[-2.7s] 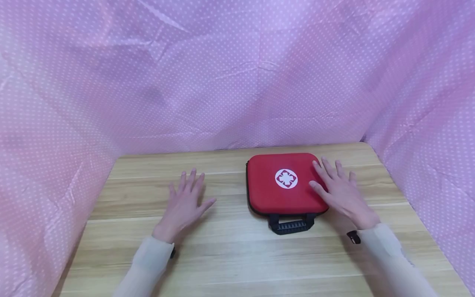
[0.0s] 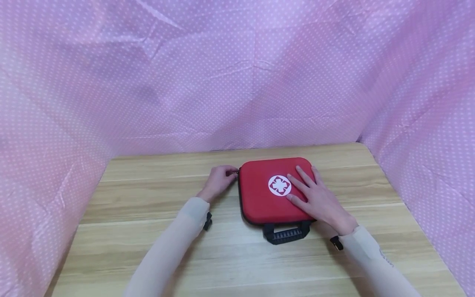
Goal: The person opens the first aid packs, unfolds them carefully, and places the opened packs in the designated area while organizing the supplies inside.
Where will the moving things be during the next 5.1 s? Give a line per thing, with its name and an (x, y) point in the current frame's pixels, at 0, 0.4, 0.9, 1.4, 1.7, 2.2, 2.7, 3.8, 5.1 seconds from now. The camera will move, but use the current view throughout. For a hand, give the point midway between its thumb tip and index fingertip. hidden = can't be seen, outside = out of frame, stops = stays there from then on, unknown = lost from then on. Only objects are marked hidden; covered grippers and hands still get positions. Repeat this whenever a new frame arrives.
left hand: (236, 174) (233, 174) (232, 176) (232, 182) (231, 185) (231, 190) (231, 192) (232, 199) (233, 212)

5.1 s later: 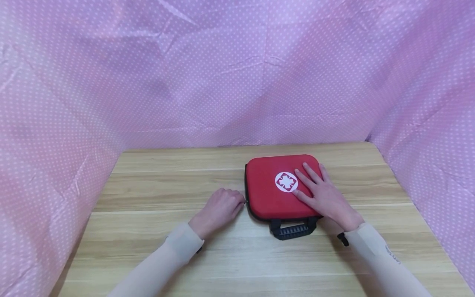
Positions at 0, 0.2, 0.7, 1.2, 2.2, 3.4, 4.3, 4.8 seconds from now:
left hand: (240, 206) (240, 207) (242, 211) (241, 213) (246, 221) (251, 225) (231, 191) (231, 182)
right hand: (296, 184) (295, 184) (296, 184) (296, 184) (295, 184) (295, 184) (294, 194) (293, 201)

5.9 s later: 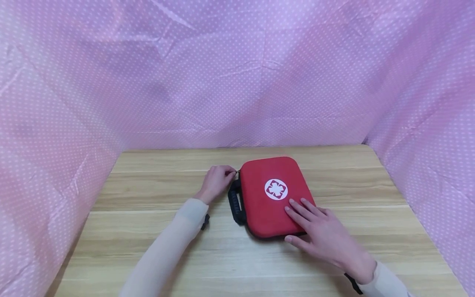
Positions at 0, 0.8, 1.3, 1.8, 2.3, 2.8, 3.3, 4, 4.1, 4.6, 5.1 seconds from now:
left hand: (233, 173) (234, 173) (234, 174) (232, 179) (232, 184) (231, 187) (231, 192) (230, 204) (230, 205) (231, 213) (232, 220)
right hand: (285, 227) (271, 195) (268, 191) (268, 192) unknown

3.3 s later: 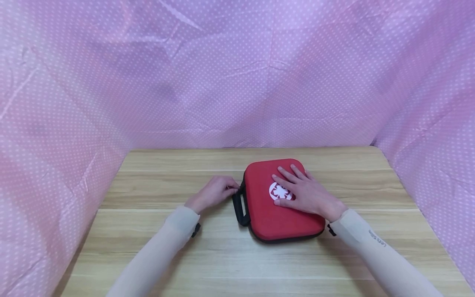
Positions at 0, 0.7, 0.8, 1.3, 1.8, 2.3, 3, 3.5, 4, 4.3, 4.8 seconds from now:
left hand: (236, 192) (235, 204) (235, 205) (236, 212) (237, 220) (240, 230) (246, 241) (247, 240) (232, 218) (227, 203) (228, 189)

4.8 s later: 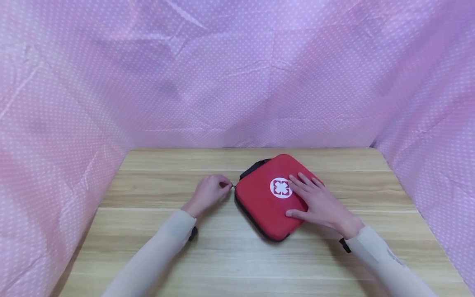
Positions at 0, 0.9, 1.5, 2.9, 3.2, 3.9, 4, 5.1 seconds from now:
left hand: (229, 187) (232, 180) (230, 183) (228, 192) (229, 194) (230, 202) (231, 204) (235, 215)

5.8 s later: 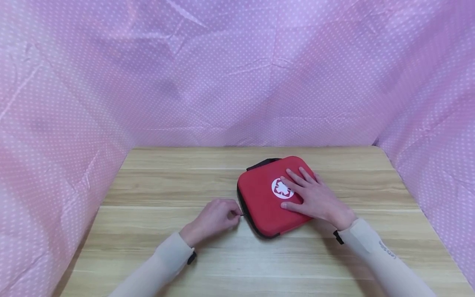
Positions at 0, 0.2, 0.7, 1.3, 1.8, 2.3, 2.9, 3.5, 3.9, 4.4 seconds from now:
left hand: (238, 219) (237, 216) (235, 211) (237, 217) (240, 223) (245, 229) (252, 234) (261, 234) (260, 235) (246, 209)

